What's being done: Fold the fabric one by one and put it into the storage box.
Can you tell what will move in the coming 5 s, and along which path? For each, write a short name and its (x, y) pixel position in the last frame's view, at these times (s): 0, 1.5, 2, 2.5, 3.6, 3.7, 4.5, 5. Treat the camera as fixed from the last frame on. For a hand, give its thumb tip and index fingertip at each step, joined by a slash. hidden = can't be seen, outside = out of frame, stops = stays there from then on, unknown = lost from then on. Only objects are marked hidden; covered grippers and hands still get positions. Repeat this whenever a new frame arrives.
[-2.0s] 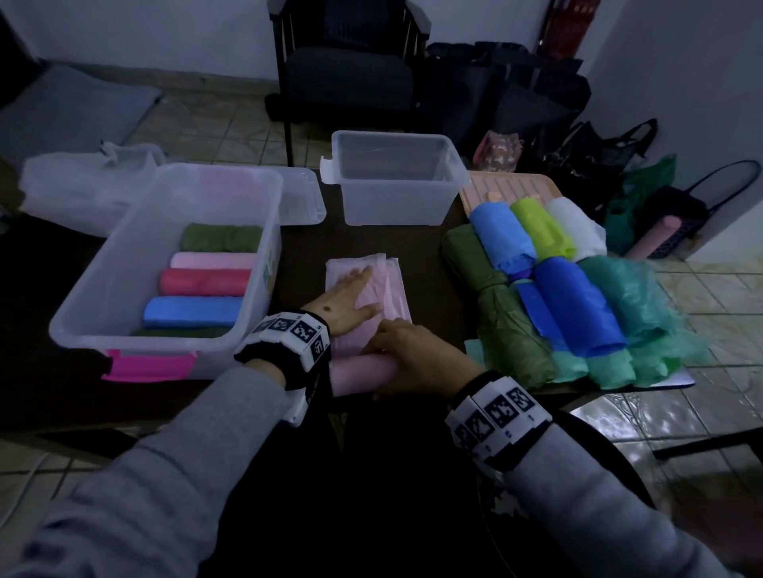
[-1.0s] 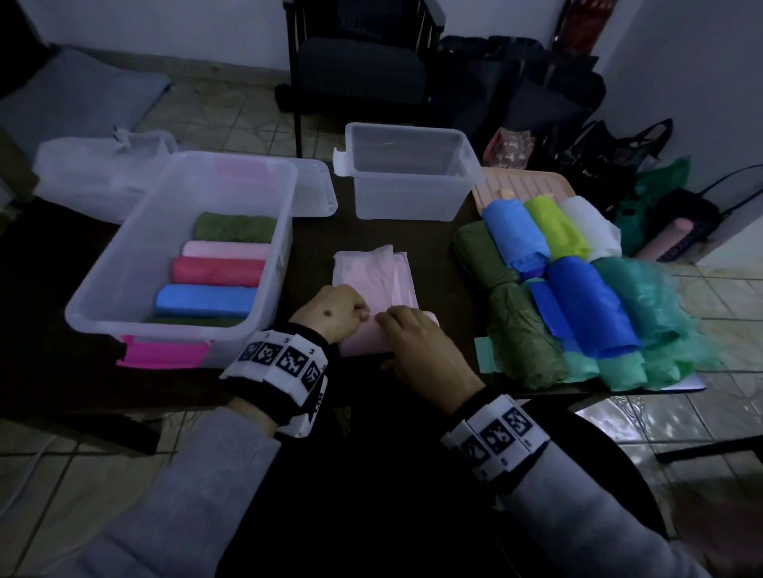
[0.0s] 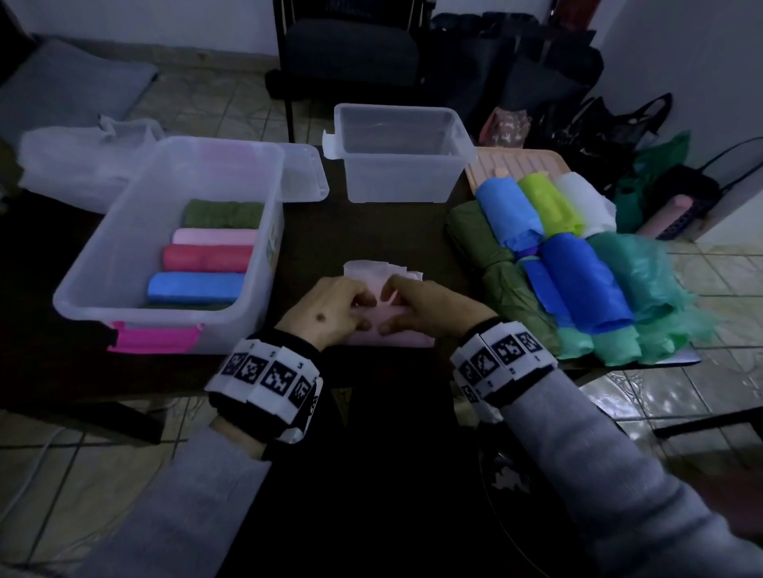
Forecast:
pink fabric roll: (383, 310) (375, 325) (373, 323) (368, 319) (207, 320) (209, 322) (214, 316) (215, 315)
clear storage box with pink latches: (185, 242) (185, 242) (185, 242) (189, 242) (186, 233) (185, 237) (197, 234) (202, 234)
left hand: (369, 319)/(376, 294) (368, 330)/(374, 304) (365, 222)/(370, 226) (124, 236)/(105, 208) (101, 244)/(125, 219) (102, 243)/(128, 221) (121, 232)/(143, 218) (122, 232)/(145, 225)
right hand: (378, 330)/(380, 302) (372, 360)/(382, 316) (372, 335)/(383, 308) (358, 327)/(372, 306) (162, 331)/(196, 294) (164, 334)/(198, 298) (188, 279)/(191, 264) (165, 304)/(186, 292)

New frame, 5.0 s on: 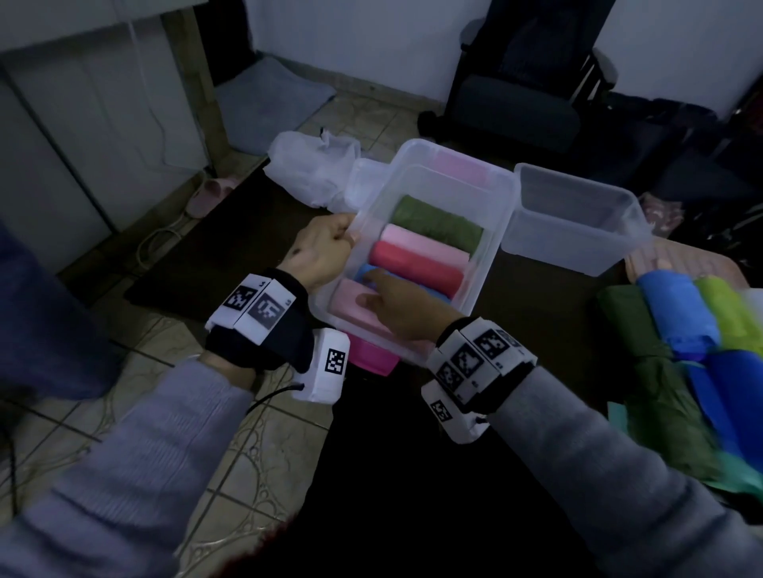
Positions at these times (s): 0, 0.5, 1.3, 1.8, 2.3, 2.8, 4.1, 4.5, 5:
pink fabric roll: (374, 315) (376, 316) (390, 297) (384, 296) stops
olive green fabric roll: (674, 417) (674, 417) (674, 417) (685, 412) (655, 385) (545, 344) (543, 344) (568, 344) (542, 347)
left hand: (355, 231)/(366, 229) (352, 229)/(364, 232) (362, 222)/(358, 230) (555, 288)/(566, 261) (517, 361)/(500, 328) (511, 362)/(492, 322) (534, 310)/(561, 364) (578, 299)/(573, 289) (566, 281)/(573, 273)
right hand: (360, 295)/(369, 289) (378, 263)/(367, 258) (472, 249)/(447, 259) (630, 358)/(649, 351) (645, 390)/(669, 377) (538, 367)/(539, 320) (548, 379)/(548, 331) (569, 422)/(542, 376) (529, 414)/(520, 370)

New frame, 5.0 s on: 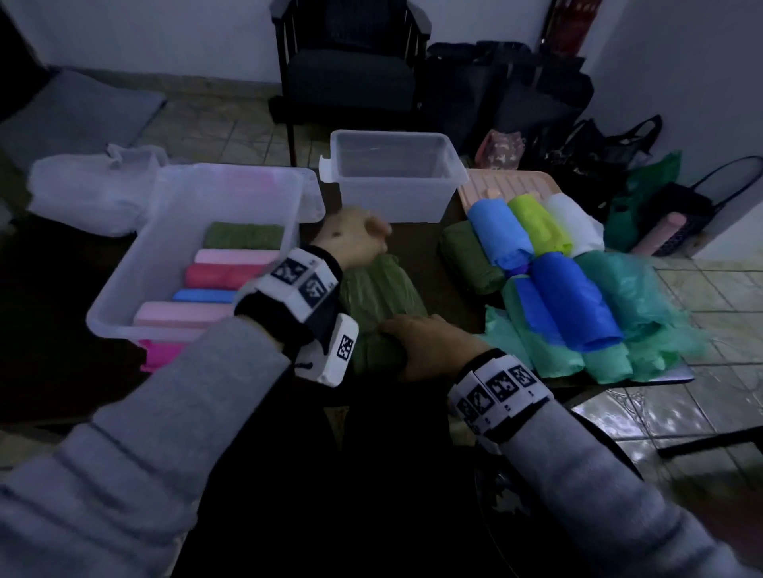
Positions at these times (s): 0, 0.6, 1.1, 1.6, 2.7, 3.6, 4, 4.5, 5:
olive green fabric roll: (381, 310) (383, 313) (383, 316) (379, 314) (377, 296) (382, 317) (377, 311) (375, 306) (371, 331)
left hand: (380, 240)/(388, 229) (401, 311)/(391, 280) (398, 315)/(392, 277) (363, 291)/(365, 289) (371, 331)/(377, 304) (368, 351)/(373, 319) (366, 352)/(372, 312) (362, 327)/(371, 295) (357, 354)/(368, 319)
right hand: (386, 378)/(374, 337) (385, 386)/(358, 334) (381, 388)/(369, 350) (387, 386)/(380, 337) (390, 358)/(391, 311) (383, 362)/(375, 324) (384, 335)/(383, 310) (382, 344)/(375, 294) (371, 366)/(380, 319)

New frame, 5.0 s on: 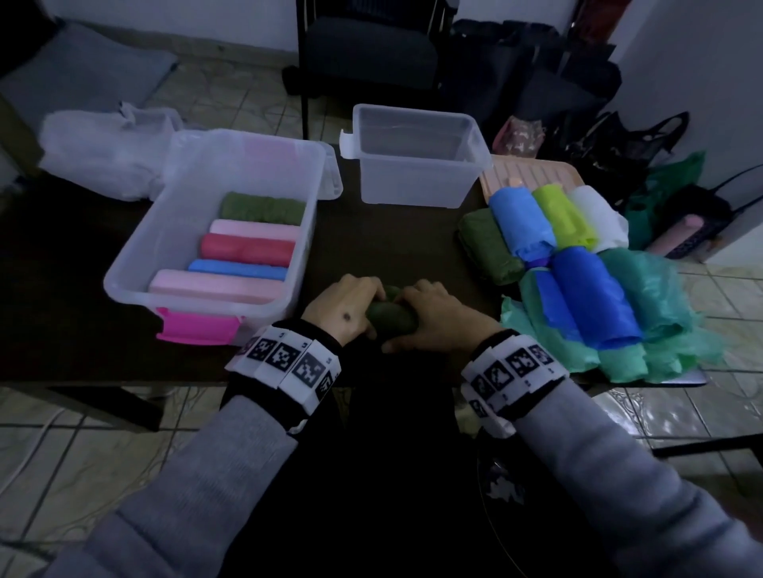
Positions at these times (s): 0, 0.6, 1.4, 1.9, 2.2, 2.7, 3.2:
pink fabric roll: (217, 287) (217, 287) (217, 287) (236, 294) (220, 318) (208, 329) (215, 339)
clear storage box with pink latches: (224, 234) (224, 234) (244, 234) (253, 234) (253, 239) (246, 237) (245, 235)
olive green fabric roll: (391, 315) (390, 317) (377, 314) (380, 228) (232, 121) (210, 241) (209, 283)
right hand: (386, 350)/(395, 303) (377, 346)/(391, 307) (375, 331)/(391, 305) (360, 238)/(381, 231) (219, 155)/(253, 126) (206, 261)/(231, 220) (176, 274)/(222, 262)

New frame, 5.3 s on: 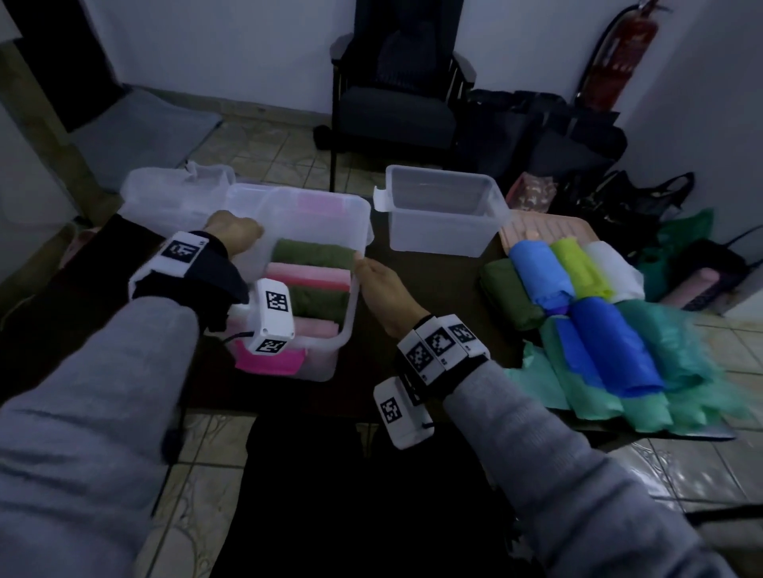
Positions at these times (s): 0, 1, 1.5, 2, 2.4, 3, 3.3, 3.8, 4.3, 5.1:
pink fabric roll: (308, 327) (279, 323) stops
olive green fabric roll: (312, 303) (290, 299) stops
light blue fabric roll: (541, 274) (533, 263) (486, 258) (434, 300) (420, 319) (437, 335) (414, 324) (440, 329) (431, 335) (430, 338)
left hand: (263, 232)/(238, 234) (424, 373)/(408, 339) (423, 373)/(409, 337) (427, 372)/(408, 340) (442, 371)/(397, 305) (422, 312)/(426, 309) (402, 292)/(389, 306) (427, 279)/(409, 247) (436, 342)/(439, 314) (436, 333)/(428, 305)
right hand: (354, 252)/(344, 272) (526, 280)/(557, 275) (483, 282)/(507, 261) (427, 323)/(451, 289) (435, 288)/(429, 315) (476, 337)/(466, 336) (455, 356)/(421, 333) (443, 401)/(421, 359) (440, 401)/(413, 362) (438, 407)/(425, 364)

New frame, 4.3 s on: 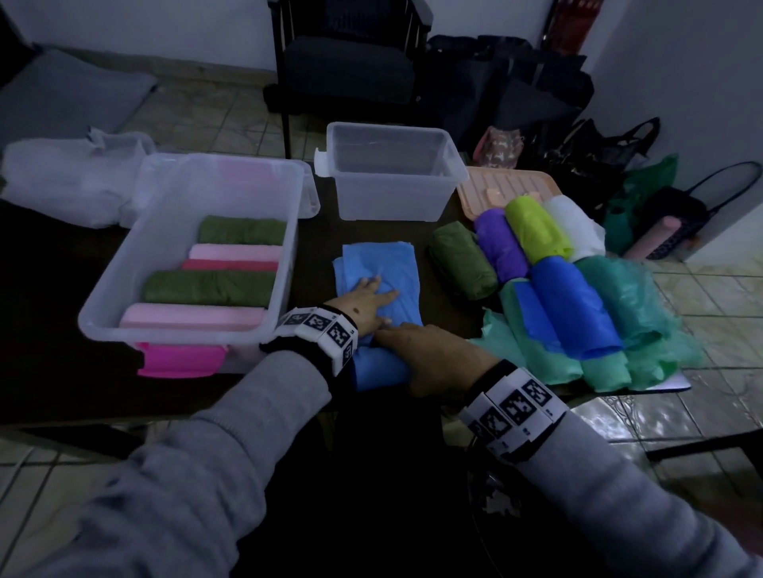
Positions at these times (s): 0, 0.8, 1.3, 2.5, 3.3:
left hand: (390, 318)/(394, 286) (389, 308)/(381, 278) (378, 320)/(375, 320) (386, 323)/(385, 317) (384, 329)/(383, 314)
right hand: (393, 382)/(363, 342) (390, 389)/(378, 343) (385, 348)/(388, 332) (399, 347)/(391, 313) (387, 354)/(386, 318)

